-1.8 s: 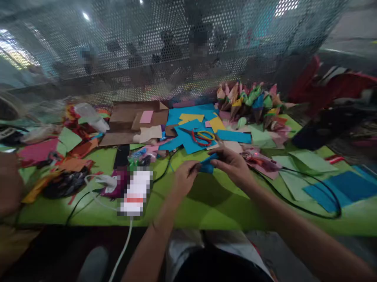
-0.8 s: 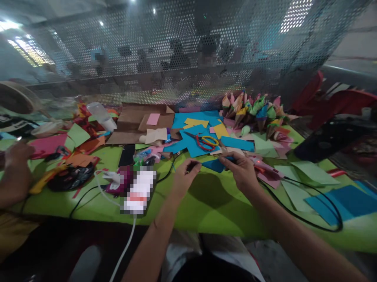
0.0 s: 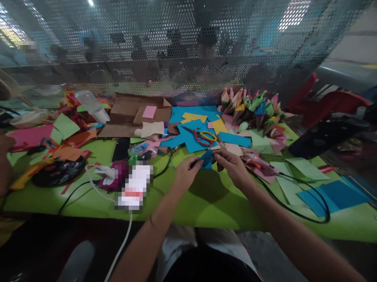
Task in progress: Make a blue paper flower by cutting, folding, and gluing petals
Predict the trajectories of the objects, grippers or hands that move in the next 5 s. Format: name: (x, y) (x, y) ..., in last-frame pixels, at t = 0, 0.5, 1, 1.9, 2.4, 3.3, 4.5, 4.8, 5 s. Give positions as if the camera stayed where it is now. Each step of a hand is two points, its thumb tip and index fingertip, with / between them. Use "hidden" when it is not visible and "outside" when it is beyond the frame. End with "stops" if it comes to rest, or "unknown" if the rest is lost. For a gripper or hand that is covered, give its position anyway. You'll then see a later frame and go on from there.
small folded blue paper: (206, 160) (201, 161) (190, 157) (184, 155) (182, 154) (184, 156) stops
red and yellow scissors: (201, 136) (201, 136) (201, 136) (209, 143) (212, 165) (207, 168) stops
left hand: (203, 160)/(202, 167) (200, 159)/(197, 166) (188, 152)/(184, 163) (178, 151)/(177, 160) (178, 152)/(177, 161) (180, 152)/(178, 162) (182, 151)/(182, 154) stops
right hand: (211, 156)/(210, 159) (203, 166)/(209, 170) (209, 143)/(206, 141) (208, 154)/(204, 145) (205, 176)/(203, 163) (203, 175)/(203, 166) stops

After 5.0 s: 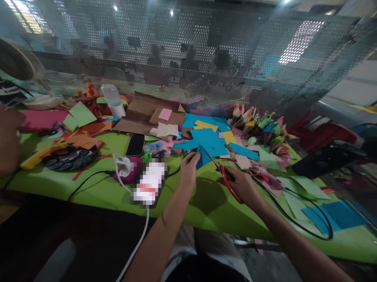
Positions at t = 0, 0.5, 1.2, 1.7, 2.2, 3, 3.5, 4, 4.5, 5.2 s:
small folded blue paper: (203, 157) (203, 157) (206, 159) (206, 160) (206, 159) (223, 177) (234, 242) (234, 224) (221, 161) (225, 159)
red and yellow scissors: (223, 172) (224, 171) (222, 170) (222, 169) (221, 169) (211, 154) (215, 150) stops
left hand: (201, 153)/(199, 155) (200, 153)/(199, 155) (202, 155)/(199, 155) (205, 156)/(201, 157) (205, 156)/(201, 157) (223, 172)/(222, 173) (234, 252)/(237, 242) (238, 228)/(238, 220) (220, 160)/(218, 165) (223, 157)/(218, 159)
right hand: (217, 177)/(216, 171) (216, 175)/(215, 173) (217, 176)/(216, 170) (217, 173)/(216, 169) (215, 172)/(215, 170) (214, 157)/(213, 156) (168, 193)/(163, 200) (182, 170)/(179, 171) (226, 156)/(224, 153) (232, 154)/(232, 151)

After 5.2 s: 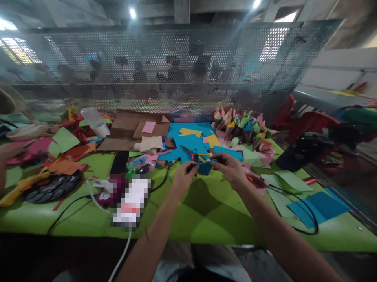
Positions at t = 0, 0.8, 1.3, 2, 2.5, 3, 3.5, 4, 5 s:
small folded blue paper: (204, 167) (203, 168) (202, 173) (206, 167) (208, 174) (206, 179) (204, 180) stops
left hand: (201, 165)/(199, 168) (202, 168)/(198, 168) (200, 166)/(192, 173) (203, 169)/(199, 175) (205, 174)/(203, 177) (206, 171)/(204, 175) (206, 170)/(206, 174) (206, 170)/(204, 176) (205, 170)/(208, 172)
right hand: (209, 162)/(211, 158) (208, 164)/(210, 164) (204, 170)/(205, 172) (207, 164)/(209, 166) (206, 166)/(209, 166) (209, 163)/(205, 163) (208, 166)/(204, 163) (208, 167)/(205, 165) (205, 169)/(204, 168)

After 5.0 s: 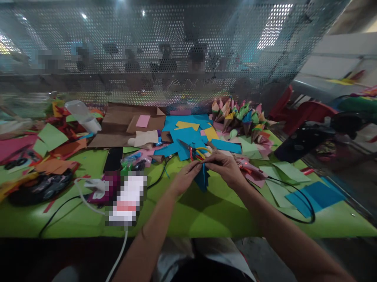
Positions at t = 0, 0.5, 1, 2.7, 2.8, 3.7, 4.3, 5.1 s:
small folded blue paper: (202, 177) (198, 178) (199, 179) (197, 155) (195, 154) (161, 154) stops
red and yellow scissors: (196, 151) (196, 151) (196, 151) (196, 151) (196, 151) (193, 150) (212, 134) (220, 136)
large blue paper sheet: (187, 141) (187, 141) (187, 141) (187, 141) (187, 141) (187, 141) (187, 141) (198, 166)
left hand: (204, 164)/(207, 166) (202, 164)/(203, 170) (202, 165)/(202, 172) (189, 156)/(187, 165) unknown
right hand: (204, 164)/(202, 163) (203, 162)/(201, 161) (202, 160)/(206, 166) (205, 161)/(210, 165) (205, 159)/(210, 163) (198, 156)/(196, 147) (211, 141)/(208, 134) (218, 179)/(211, 181)

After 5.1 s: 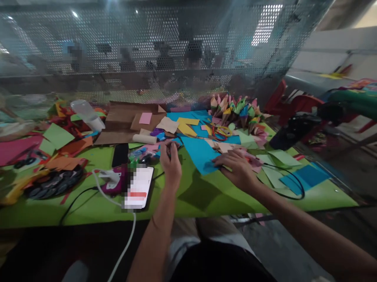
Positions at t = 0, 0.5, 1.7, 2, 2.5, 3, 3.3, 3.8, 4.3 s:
large blue paper sheet: (201, 154) (215, 183) (211, 179) (214, 175) stops
left hand: (174, 144)/(177, 146) (216, 214)/(215, 193) (203, 201)/(209, 199) (201, 187)/(198, 195) (201, 187)/(198, 192) (200, 185)/(198, 189) (200, 184)/(198, 190) (199, 184)/(197, 190) (198, 186)/(196, 188)
right hand: (219, 165)/(213, 168) (240, 190)/(226, 190) (236, 202)/(224, 192) (237, 192)/(230, 177) (237, 198)/(227, 187) (239, 200)/(228, 190) (238, 200)/(228, 190) stops

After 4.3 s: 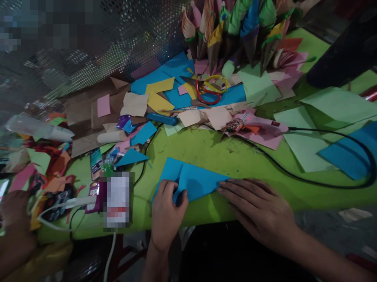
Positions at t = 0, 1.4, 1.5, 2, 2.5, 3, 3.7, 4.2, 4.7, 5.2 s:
large blue paper sheet: (190, 179) (185, 179) (185, 179) (183, 184) (191, 186) (201, 197) (203, 199) (198, 183) (195, 177) (192, 173)
left hand: (181, 190)/(179, 194) (205, 209)/(205, 191) (206, 210)/(206, 190) (184, 228)/(182, 209) (193, 220)/(183, 195) (195, 224)/(188, 197) (172, 209)/(174, 201) (175, 200)/(173, 200) (174, 199)/(182, 189) (181, 206)/(184, 191)
right hand: (234, 204)/(216, 190) (221, 210)/(207, 193) (231, 204)/(216, 189) (232, 202)/(222, 188) (237, 240)/(226, 228) (237, 220)/(205, 204) (224, 216)/(210, 203) (211, 184)/(227, 194) (212, 172)/(208, 156) (195, 200)/(188, 194)

